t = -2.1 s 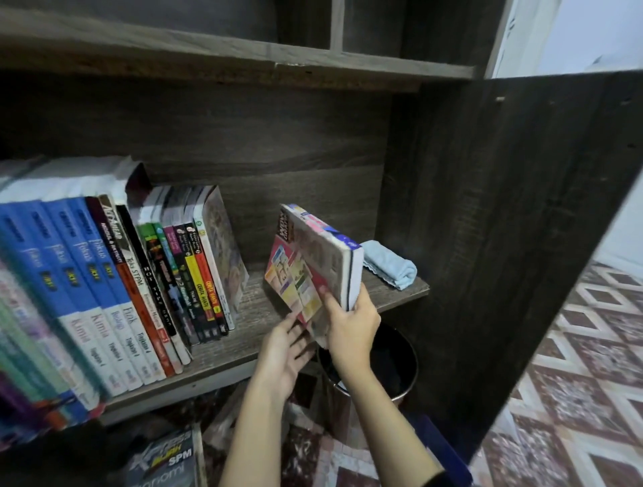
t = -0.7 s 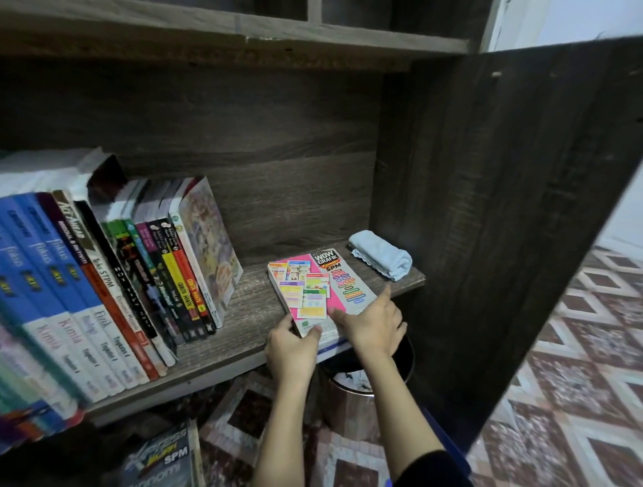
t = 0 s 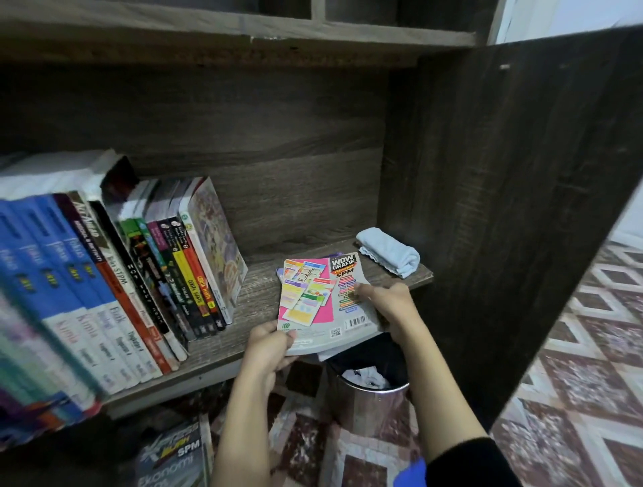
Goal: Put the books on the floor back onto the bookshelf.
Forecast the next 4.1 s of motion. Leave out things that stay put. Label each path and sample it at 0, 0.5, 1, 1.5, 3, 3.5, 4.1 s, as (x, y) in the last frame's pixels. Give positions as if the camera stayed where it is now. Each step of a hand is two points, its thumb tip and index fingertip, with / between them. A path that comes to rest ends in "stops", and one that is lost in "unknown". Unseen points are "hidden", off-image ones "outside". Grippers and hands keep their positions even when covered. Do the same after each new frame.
pink and grey WOW Grafik SPM book: (323, 301) (309, 265) (261, 235) (210, 213) (204, 227) stops
blue-purple Bahasa Melayu book: (337, 351) (337, 351) (337, 351) (337, 351) (337, 351) (327, 296) (340, 299)
left hand: (292, 337)/(297, 324) (271, 316)/(269, 296) (179, 230)/(180, 204) (198, 226)/(183, 191) (216, 246)/(207, 224) (299, 303)/(286, 297) (307, 303)/(315, 301)
right hand: (349, 287)/(368, 292) (321, 288)/(320, 266) (268, 278)/(275, 249) (225, 296)/(225, 250) (273, 285)/(261, 263) (348, 285)/(370, 280) (345, 291)/(370, 297)

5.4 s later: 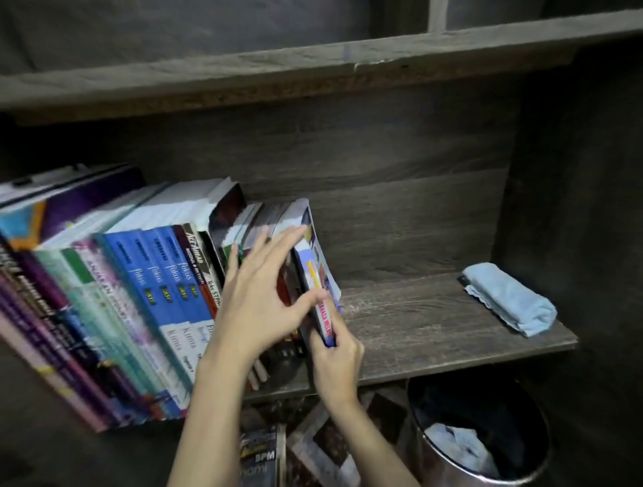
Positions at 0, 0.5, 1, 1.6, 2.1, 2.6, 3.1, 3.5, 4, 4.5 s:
blue-purple Bahasa Melayu book: (316, 286) (314, 293) (313, 277) (309, 276) (307, 270) (290, 281) stops
thin white book with illustrated cover: (289, 286) (289, 286) (289, 286) (289, 286) (282, 248) (286, 311) (284, 308) (278, 320) (263, 355) (265, 327)
left hand: (335, 288)/(307, 216) (309, 283)/(298, 222) (307, 275)/(291, 227) (274, 267)/(269, 221) (290, 258)/(274, 255) (268, 257)/(265, 249) (287, 296)/(264, 256) (278, 310)/(258, 274) (251, 320)/(244, 284) (258, 285)/(245, 257)
right hand: (311, 330)/(336, 284) (315, 375)/(315, 298) (321, 356)/(320, 296) (296, 333)/(321, 286) (303, 332)/(321, 285) (308, 331)/(324, 289) (307, 330)/(322, 288) (307, 327)/(320, 285) (321, 318)/(333, 283) (270, 383)/(289, 335)

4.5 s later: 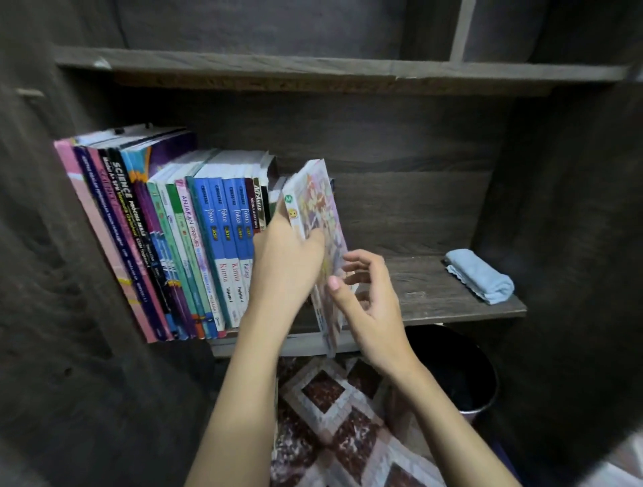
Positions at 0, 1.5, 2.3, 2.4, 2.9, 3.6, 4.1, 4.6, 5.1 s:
pink and grey WOW Grafik SPM book: (329, 225) (329, 225) (329, 225) (329, 225) (329, 225) (315, 207) (315, 238) (310, 256) (267, 267)
thin white book with illustrated cover: (320, 251) (339, 229) (338, 231) (337, 231) (339, 225) stops
left hand: (317, 222)/(304, 204) (328, 228)/(325, 191) (305, 233)/(296, 184) (306, 233)/(298, 184) (297, 236)/(294, 184) (316, 227)/(307, 214) (323, 248)/(297, 228) (310, 253)/(295, 222) (263, 241)/(265, 218)
right hand: (328, 280)/(338, 256) (328, 282)/(334, 246) (319, 261)/(333, 246) (319, 261)/(332, 247) (322, 264)/(332, 246) (325, 267)/(335, 246) (328, 267)/(338, 246) (323, 259)/(336, 246) (293, 268)/(336, 236)

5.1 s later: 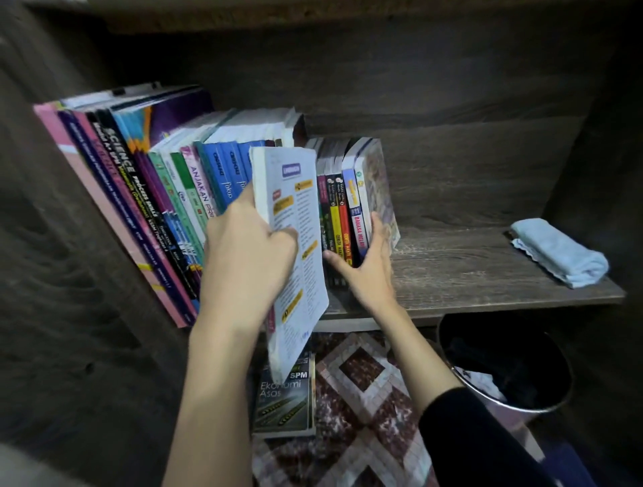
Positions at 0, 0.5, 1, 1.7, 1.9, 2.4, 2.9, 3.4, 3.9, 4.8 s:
pink and grey WOW Grafik SPM book: (293, 256) (299, 255) (316, 235) (331, 210) (331, 193) (341, 198) (331, 220) (330, 204) (325, 191) (322, 184)
left hand: (288, 221)/(290, 192) (291, 219)/(300, 187) (309, 211)/(306, 181) (315, 208)/(295, 166) (325, 211)/(302, 177) (354, 215)/(315, 184) (339, 262)/(313, 212) (342, 270)/(320, 222) (327, 290)/(316, 218) (333, 265)/(330, 216)
right hand: (326, 248)/(376, 209) (337, 247)/(377, 211) (340, 247)/(378, 212) (344, 248)/(379, 213) (344, 249)/(380, 213) (348, 251)/(380, 213) (344, 249)/(377, 213) (348, 260)/(384, 217) (354, 284)/(368, 233) (354, 268)/(367, 228)

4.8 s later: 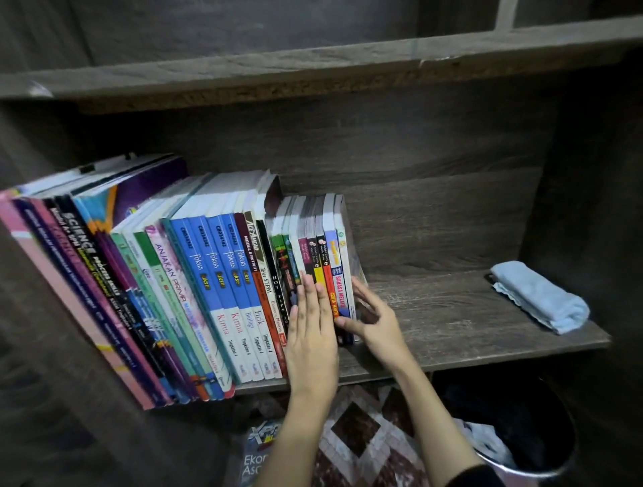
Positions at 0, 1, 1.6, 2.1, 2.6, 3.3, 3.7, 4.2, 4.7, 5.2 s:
blue-purple Bahasa Melayu book: (337, 271) (337, 271) (335, 224) (341, 252) (336, 283) (330, 290) (316, 339) (260, 360) (251, 345) (284, 310)
thin white book with illustrated cover: (349, 256) (349, 256) (349, 256) (349, 256) (349, 256) (349, 256) (349, 256) (349, 256) (349, 256) (360, 221)
left hand: (316, 325)/(309, 276) (337, 260)/(328, 220) (356, 273)/(341, 245) (350, 275)/(341, 254) (356, 295)/(308, 258) (336, 303)/(310, 262) (321, 316)/(301, 262) (272, 325)/(237, 262) (261, 302)/(221, 250) (295, 275)/(242, 214)
right hand: (338, 326)/(349, 282) (341, 325)/(350, 288) (352, 313)/(350, 295) (348, 314)/(357, 278) (358, 307)/(357, 279) (350, 310)/(354, 280) (347, 330)/(345, 285) (324, 274)/(328, 202) (302, 256)/(300, 216) (329, 259)/(335, 230)

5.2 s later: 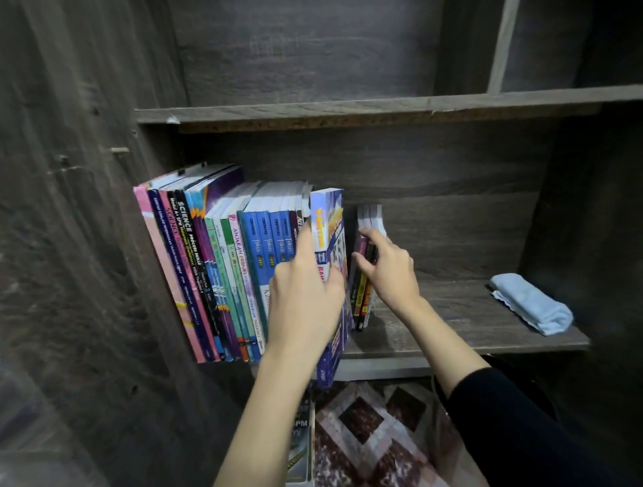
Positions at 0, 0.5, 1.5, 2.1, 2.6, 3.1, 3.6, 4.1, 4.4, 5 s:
blue-purple Bahasa Melayu book: (332, 271) (353, 227) (350, 235) (361, 233) (351, 270) (341, 271) (336, 274) (339, 272) (339, 269) (338, 266)
thin white book with illustrated cover: (380, 226) (382, 228) (393, 228) (396, 227) (388, 229) (372, 254) stops
left hand: (338, 252)/(304, 209) (362, 226)/(341, 171) (361, 226)/(345, 188) (368, 239)/(353, 199) (357, 279)/(339, 249) (357, 287)/(328, 256) (334, 303)/(325, 276) (339, 297)/(338, 290) (343, 294)/(342, 293) (351, 297)/(346, 286)
right hand: (354, 253)/(360, 231) (356, 253)/(362, 230) (371, 255)/(377, 231) (372, 255)/(380, 232) (366, 249)/(370, 226) (353, 258)/(371, 217) (362, 319)/(369, 292) stops

